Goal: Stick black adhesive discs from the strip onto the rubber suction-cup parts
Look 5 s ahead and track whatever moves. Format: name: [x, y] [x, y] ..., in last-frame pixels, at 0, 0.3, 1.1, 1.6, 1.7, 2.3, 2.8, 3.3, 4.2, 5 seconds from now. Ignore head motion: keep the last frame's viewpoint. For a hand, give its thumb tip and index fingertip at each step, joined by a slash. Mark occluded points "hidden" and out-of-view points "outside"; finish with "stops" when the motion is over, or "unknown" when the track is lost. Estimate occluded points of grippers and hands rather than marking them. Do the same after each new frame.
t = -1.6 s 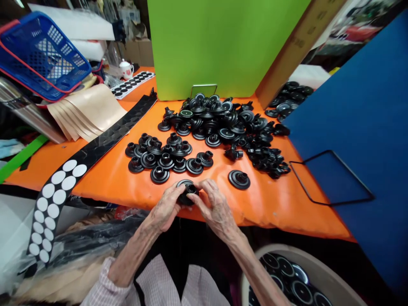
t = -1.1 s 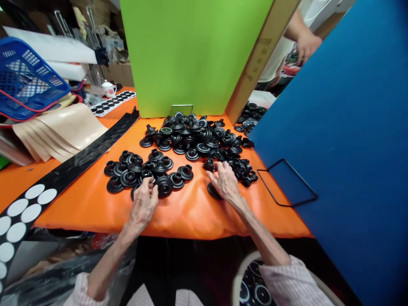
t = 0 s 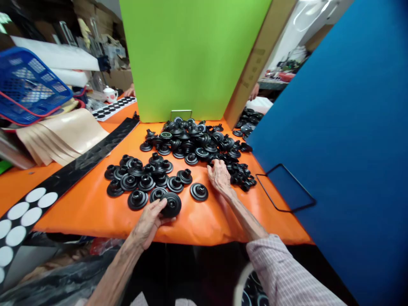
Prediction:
black suction cup: [170, 205] [171, 205] [176, 213] [177, 212] [178, 213] [175, 213] [174, 212] [171, 211] [155, 176] [159, 181]
black suction cup: hidden hidden [189, 163] [189, 163] [189, 163] [189, 163] [189, 163] [189, 163] [191, 161] [174, 214]
left hand: [171, 199]/[174, 201] [169, 198]/[174, 203] [179, 213]/[181, 208] [183, 221]/[182, 207] [183, 222]/[182, 207] [175, 211]/[180, 209] [174, 210]/[179, 208] [174, 205]/[179, 205] [158, 173]/[159, 172] [174, 207]/[176, 213]
right hand: [210, 168]/[210, 165] [210, 167]/[210, 164] [187, 223]/[184, 212] [186, 221]/[185, 204] [184, 218]/[182, 207] [183, 213]/[178, 210] [173, 218]/[176, 212] [175, 214]/[177, 206] [194, 158]/[195, 159] [230, 181]/[227, 179]

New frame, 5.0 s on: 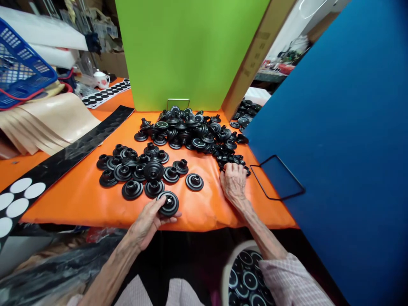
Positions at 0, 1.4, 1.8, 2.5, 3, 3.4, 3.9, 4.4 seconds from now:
black suction cup: [168, 203] [173, 204] [171, 205] [171, 203] [157, 180] [125, 152] hidden hidden
black suction cup: hidden hidden hidden hidden hidden [198, 142] [217, 149] [190, 197]
left hand: [169, 197]/[171, 202] [180, 209]/[179, 199] [177, 207]/[177, 199] [174, 199]/[179, 196] [161, 177]/[164, 174] [132, 150]/[131, 147] [188, 180]/[188, 181] [189, 189]/[192, 192]
right hand: [224, 171]/[222, 169] [184, 209]/[182, 197] [179, 205]/[176, 202] [174, 206]/[176, 198] [171, 187]/[175, 175] [194, 146]/[192, 146] [224, 143]/[218, 146] [209, 180]/[203, 186]

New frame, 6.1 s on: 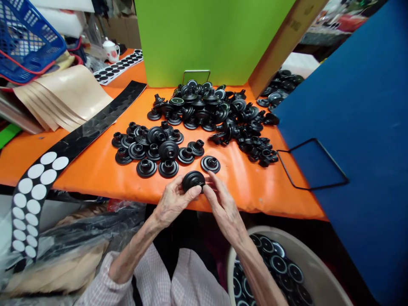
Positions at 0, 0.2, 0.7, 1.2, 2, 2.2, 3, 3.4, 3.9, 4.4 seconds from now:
black suction cup: [193, 182] [194, 182] [193, 181] [192, 177] [174, 131] [174, 130] hidden hidden hidden hidden
black suction cup: [210, 164] [210, 164] [210, 164] [210, 164] [209, 164] [210, 164] [191, 180] [188, 177] [191, 180] [192, 180]
small black plastic knob: hidden hidden hidden hidden hidden hidden [217, 161] [215, 173] [204, 183] hidden
left hand: [201, 187]/[199, 178] [204, 192]/[200, 178] [198, 184]/[199, 179] [193, 174]/[198, 172] [186, 133]/[185, 130] [188, 133]/[188, 131] [193, 174]/[195, 176] [191, 176]/[192, 174] [196, 181]/[196, 176] [199, 185]/[197, 176]
right hand: [205, 187]/[203, 174] [203, 184]/[198, 178] [202, 182]/[198, 182] [193, 181]/[194, 174] [212, 158]/[211, 155] [212, 159]/[210, 160] [217, 156]/[220, 163] [219, 175]/[213, 171] [202, 189]/[201, 180] [204, 184]/[203, 173]

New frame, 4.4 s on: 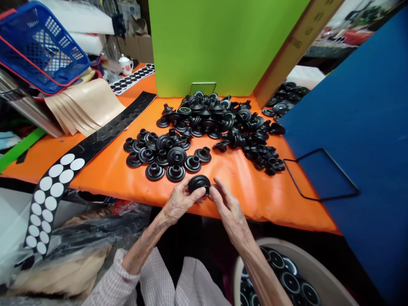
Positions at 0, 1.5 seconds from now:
right hand: [211, 188]/[210, 179] [201, 180]/[199, 177]

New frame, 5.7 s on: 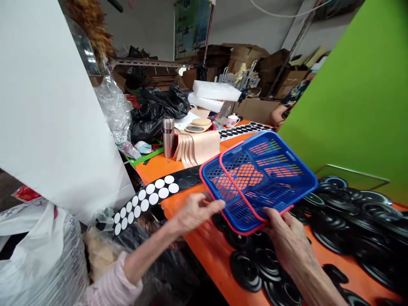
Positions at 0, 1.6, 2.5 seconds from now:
blue plastic basket with red handles: [258, 181] [199, 160] [199, 160]
black strip with white adhesive discs: [178, 180] [212, 178] [226, 232]
left hand: [213, 198]/[211, 198] [208, 172]/[197, 172] [194, 233]/[197, 240]

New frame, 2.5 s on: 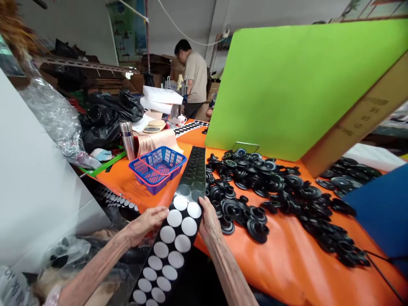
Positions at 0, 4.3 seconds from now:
black strip with white adhesive discs: [188, 198] [170, 197]
left hand: [167, 207]/[170, 214] [168, 207]/[159, 195]
right hand: [197, 196]/[197, 193] [226, 297]/[220, 286]

